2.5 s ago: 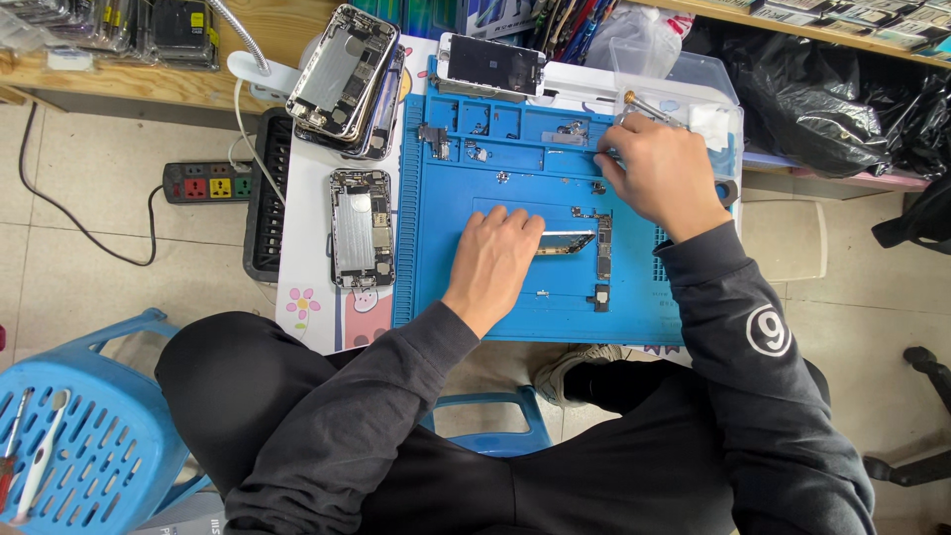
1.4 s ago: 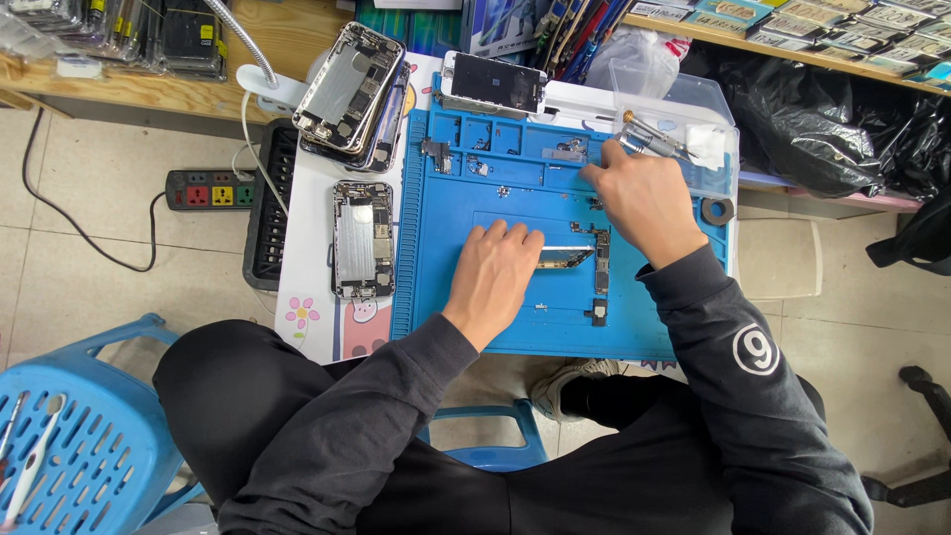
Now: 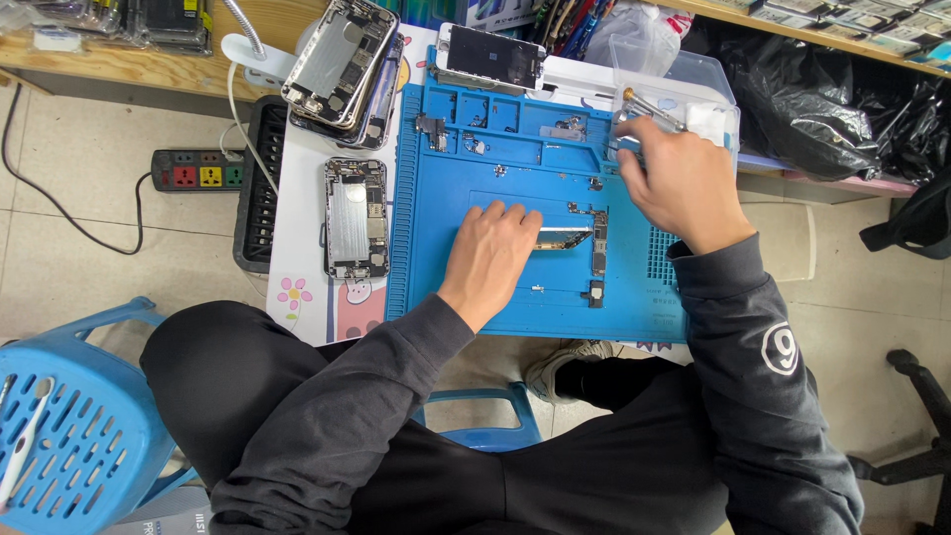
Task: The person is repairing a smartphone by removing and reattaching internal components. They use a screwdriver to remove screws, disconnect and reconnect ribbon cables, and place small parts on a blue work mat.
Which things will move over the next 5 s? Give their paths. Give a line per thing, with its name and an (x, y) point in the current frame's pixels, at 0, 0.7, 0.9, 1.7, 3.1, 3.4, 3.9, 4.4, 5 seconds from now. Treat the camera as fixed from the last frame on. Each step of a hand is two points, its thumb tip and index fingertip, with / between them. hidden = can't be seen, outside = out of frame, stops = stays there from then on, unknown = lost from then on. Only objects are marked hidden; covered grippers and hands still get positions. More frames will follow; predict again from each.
light blue precision screwdriver: (627, 144) (667, 218) (636, 222) (573, 236) (557, 228) (548, 223) (550, 227) (551, 231) (556, 223)
right hand: (632, 156)/(624, 137) (650, 213)/(659, 204) (650, 204)/(621, 212) (555, 229)/(557, 239) (557, 218)/(549, 209) (554, 222)/(544, 214) (562, 221)/(559, 212) (552, 227)/(543, 209) (558, 220)/(552, 210)

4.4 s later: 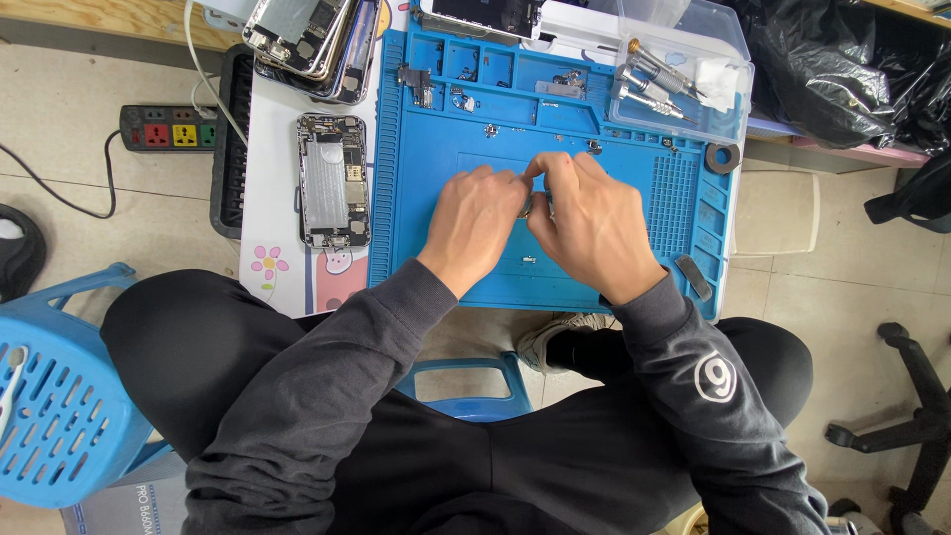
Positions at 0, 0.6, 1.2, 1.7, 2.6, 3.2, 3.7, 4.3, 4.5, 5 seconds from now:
right hand: (545, 191)/(536, 172) (551, 183)/(546, 173) (541, 176)/(544, 168) (533, 174)/(537, 172) (541, 176)/(540, 168) (540, 180)/(541, 175) (544, 184)/(540, 174) (544, 177)/(540, 172) (543, 176)/(545, 174) (543, 191)/(533, 175)

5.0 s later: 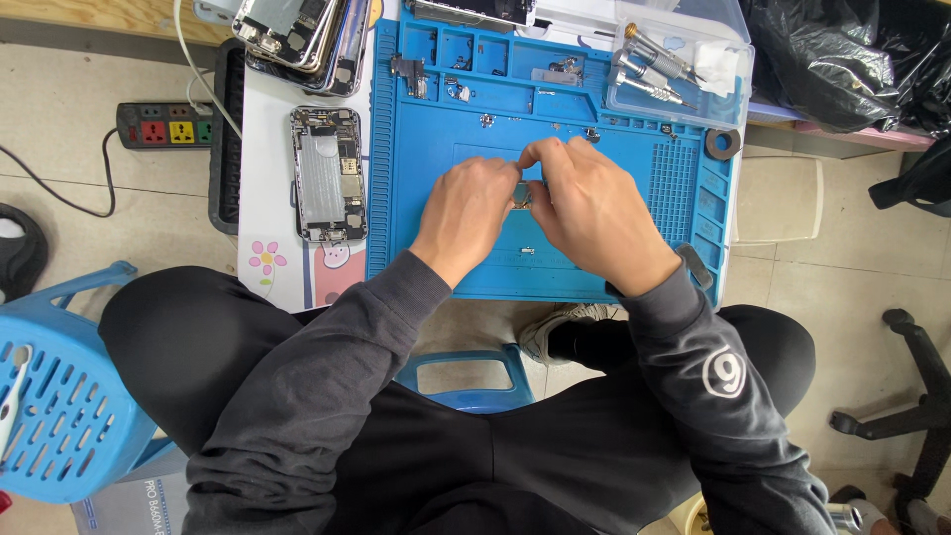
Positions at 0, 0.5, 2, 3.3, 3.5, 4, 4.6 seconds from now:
silver precision screwdriver: (645, 74) (645, 74) (645, 74) hidden hidden (660, 67) (708, 47)
left hand: (512, 195)/(506, 191) (504, 196)/(512, 184) (493, 187)/(496, 203) (501, 202)/(509, 192) (495, 186)/(499, 203) stops
right hand: (540, 181)/(529, 165) (550, 179)/(544, 163) (777, 179)/(760, 175) (657, 77)/(647, 72) (658, 71)/(647, 69) (646, 82)/(637, 74) (696, 64)/(701, 51)

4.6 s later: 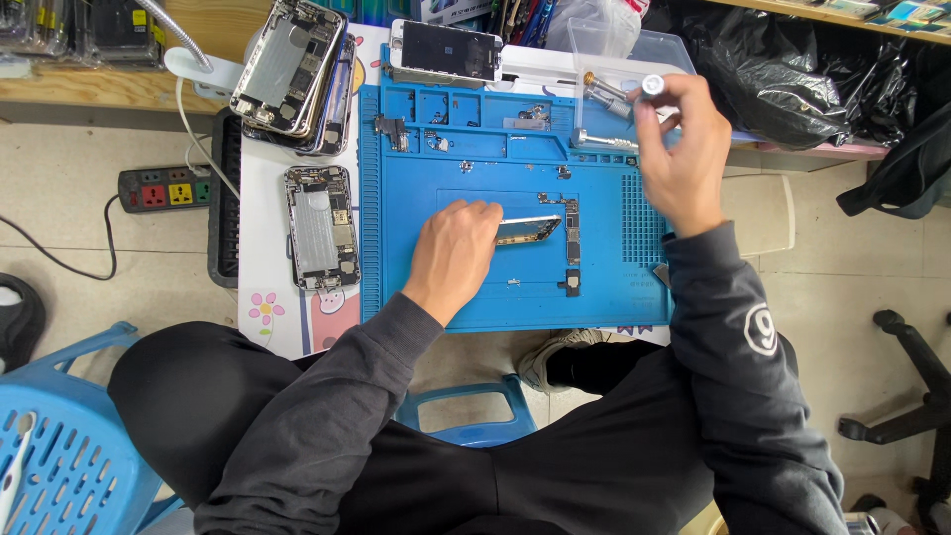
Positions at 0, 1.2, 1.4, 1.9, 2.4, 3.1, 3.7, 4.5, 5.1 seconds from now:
silver precision screwdriver: (651, 92) (545, 229) (544, 229) (544, 227) (529, 225) stops
left hand: (475, 224)/(480, 242) (488, 236)/(495, 226) (487, 235)/(495, 223) (488, 237)/(498, 222) (487, 236)/(495, 224) (499, 229)/(495, 217) stops
right hand: (644, 107)/(646, 96) (527, 229)/(524, 207) (526, 226)/(523, 207) (528, 226)/(526, 204) (523, 223)/(515, 208) (514, 216)/(518, 215) (513, 224)/(521, 215) (522, 225)/(519, 212) (516, 225)/(526, 219)

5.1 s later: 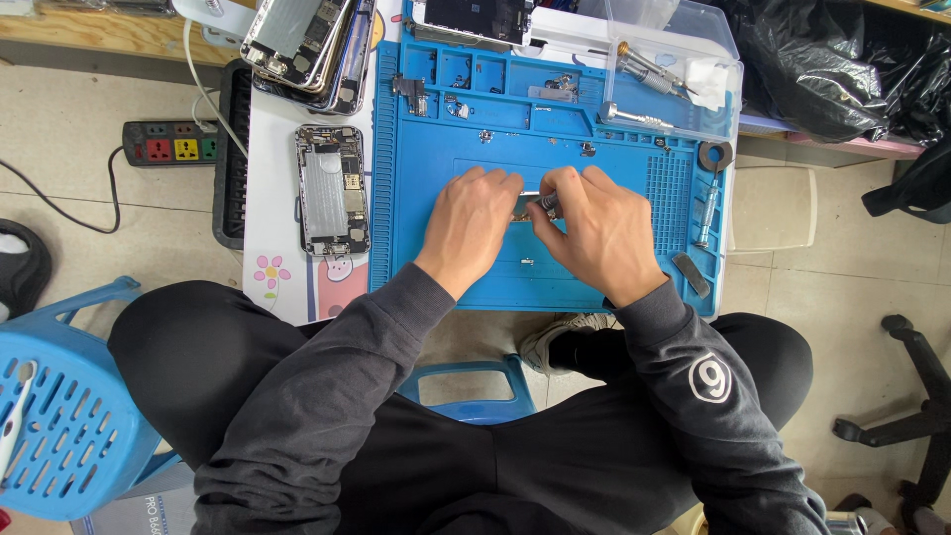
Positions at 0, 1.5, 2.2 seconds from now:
silver precision screwdriver: (547, 202) (601, 131) (624, 118)
left hand: (513, 208)/(514, 193) (489, 196)/(500, 212) (500, 202)/(514, 197)
right hand: (536, 202)/(548, 195) (592, 129)/(601, 130) (603, 143)/(595, 128)

